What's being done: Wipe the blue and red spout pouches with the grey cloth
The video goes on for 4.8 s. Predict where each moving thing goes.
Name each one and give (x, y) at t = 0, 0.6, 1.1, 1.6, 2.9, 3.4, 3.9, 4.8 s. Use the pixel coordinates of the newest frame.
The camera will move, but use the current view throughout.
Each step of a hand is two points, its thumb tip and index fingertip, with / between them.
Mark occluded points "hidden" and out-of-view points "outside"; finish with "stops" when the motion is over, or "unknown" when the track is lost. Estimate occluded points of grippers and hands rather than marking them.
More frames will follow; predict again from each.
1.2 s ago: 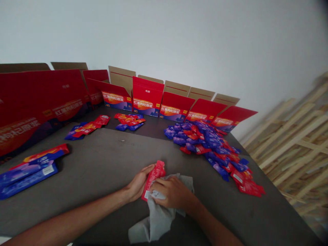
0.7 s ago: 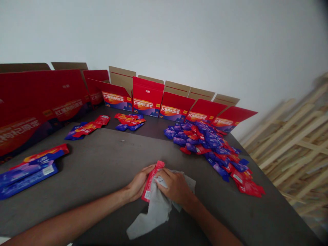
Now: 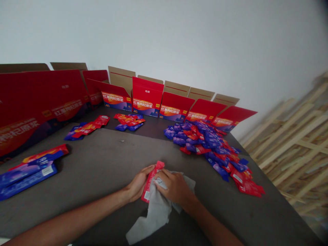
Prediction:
grey cloth: (158, 210) (157, 203) (161, 217) (159, 215) (161, 205) (160, 211) stops
red spout pouch: (152, 181) (151, 181) (154, 180) (147, 169) hidden (195, 130) stops
left hand: (157, 168)/(160, 168) (158, 167)/(161, 168) (156, 165)/(165, 168) (151, 157)/(154, 148) unknown
right hand: (157, 185)/(155, 178) (160, 178)/(158, 172) (154, 203)/(151, 193) (151, 208)/(148, 196) (147, 207)/(144, 192) (149, 205)/(146, 192) (149, 205)/(147, 193) (151, 195)/(150, 187)

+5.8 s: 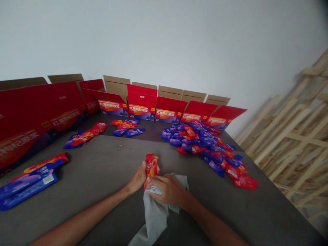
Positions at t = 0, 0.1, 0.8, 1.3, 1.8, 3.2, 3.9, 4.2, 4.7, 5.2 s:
grey cloth: (156, 215) (157, 209) (155, 199) (155, 203) (157, 209) (159, 218) (157, 205) (157, 209) (159, 193) (159, 204)
red spout pouch: (151, 170) (150, 173) (149, 182) (150, 180) (151, 178) (152, 178) (150, 173) (152, 175) (155, 176) (157, 172)
left hand: (147, 161)/(158, 159) (147, 160)/(158, 162) (152, 166)/(157, 177) (151, 164)/(157, 166) (151, 164)/(161, 169) (149, 163)/(160, 170) (151, 163)/(154, 159) (155, 166)/(158, 165) (158, 171)/(163, 165) (156, 171)/(162, 163)
right hand: (150, 194)/(149, 187) (153, 188)/(151, 182) (158, 180)/(155, 174) (157, 183)/(154, 176) (154, 191)/(151, 183) (152, 205)/(149, 195) (159, 187)/(158, 183) (156, 191)/(154, 185) (165, 171)/(162, 168) (158, 186)/(155, 181)

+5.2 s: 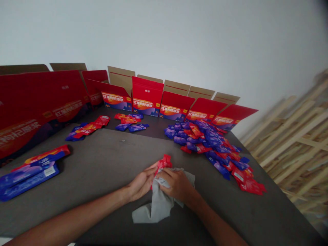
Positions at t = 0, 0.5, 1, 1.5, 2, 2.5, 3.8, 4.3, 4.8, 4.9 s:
grey cloth: (161, 202) (161, 201) (161, 194) (161, 207) (162, 200) (163, 215) (162, 216) (162, 214) (161, 212) (160, 209)
red spout pouch: (160, 170) (160, 170) (158, 171) (160, 170) (159, 170) (154, 161) (185, 136) stops
blue spout pouch: (138, 128) (138, 128) (138, 128) (138, 128) (138, 128) (138, 128) (138, 128) (140, 127) (144, 131) (150, 137)
left hand: (160, 169)/(166, 162) (160, 169)/(166, 161) (161, 170)/(167, 161) (159, 167)/(164, 160) (160, 168)/(165, 162) (151, 157)/(158, 154) unknown
right hand: (160, 184)/(157, 179) (161, 185)/(158, 179) (166, 175)/(162, 169) (159, 190)/(155, 183) (162, 183)/(158, 177) (158, 200)/(154, 192) (155, 203)/(150, 194) (155, 202)/(151, 194) (155, 197)/(151, 189) (156, 190)/(153, 183)

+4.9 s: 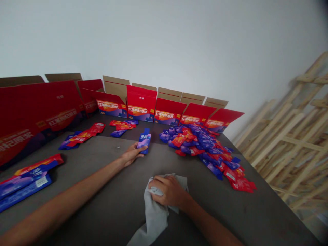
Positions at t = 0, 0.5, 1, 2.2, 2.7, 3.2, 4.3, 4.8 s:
grey cloth: (156, 214) (157, 205) (160, 205) (162, 201) (160, 202) (159, 194) (160, 201) (157, 191)
blue spout pouch: (144, 142) (156, 168) (154, 167) (155, 170) (155, 169) (155, 170) (157, 171) (151, 170)
left hand: (149, 146)/(146, 145) (156, 174)/(161, 169) (154, 171)/(159, 167) (157, 175)/(163, 169) (156, 174)/(162, 168) (156, 175)/(161, 169) (155, 175)/(163, 171) (151, 167)/(164, 175)
right hand: (151, 195)/(149, 188) (159, 180)/(157, 176) (158, 188)/(155, 183) (162, 185)/(158, 180) (160, 186)/(157, 180) (163, 174)/(161, 171) (160, 180)/(158, 176) (166, 170)/(166, 169)

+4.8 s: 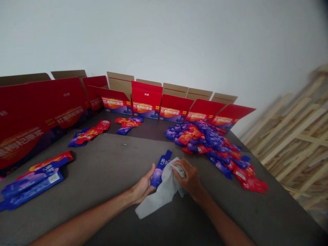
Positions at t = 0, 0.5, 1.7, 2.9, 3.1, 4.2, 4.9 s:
grey cloth: (165, 189) (168, 188) (169, 203) (169, 195) (169, 202) (168, 208) (169, 207)
blue spout pouch: (160, 169) (160, 166) (166, 170) (165, 174) (165, 169) (168, 143) (174, 141)
left hand: (158, 165)/(171, 173) (160, 165)/(159, 160) (163, 172)/(165, 160) (165, 176)/(169, 164) (161, 169)/(164, 159) (170, 146)/(165, 138) (170, 138)/(170, 131)
right hand: (174, 168)/(173, 167) (176, 172)/(176, 170) (165, 189)/(162, 184) (170, 174)/(168, 170) (166, 186)/(163, 181) (163, 189)/(160, 185) (163, 191)/(161, 185)

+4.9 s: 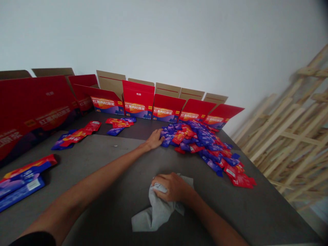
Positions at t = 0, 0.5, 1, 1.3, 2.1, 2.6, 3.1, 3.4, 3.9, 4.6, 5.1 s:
grey cloth: (160, 208) (160, 208) (160, 208) (158, 203) (160, 192) (158, 194) (160, 201) (160, 192) (160, 194) (162, 193) (162, 197)
blue spout pouch: (114, 131) (115, 133) (130, 138) (144, 162) (154, 179) (156, 173) (156, 170) (156, 173) stops
left hand: (163, 138)/(163, 131) (123, 130)/(119, 128) (132, 140)/(131, 139) (140, 159)/(146, 156) (156, 178)/(164, 170) (155, 177)/(163, 168) (152, 173)/(160, 164) (154, 175)/(161, 166) (152, 174)/(160, 165) stops
right hand: (155, 192)/(153, 187) (156, 192)/(152, 187) (155, 191)/(153, 187) (156, 185)/(153, 180) (164, 170)/(162, 167) (162, 173)/(159, 170) (157, 184)/(154, 179) (163, 171)/(161, 167) (162, 173)/(160, 169) (164, 171)/(162, 169) (161, 179)/(158, 175)

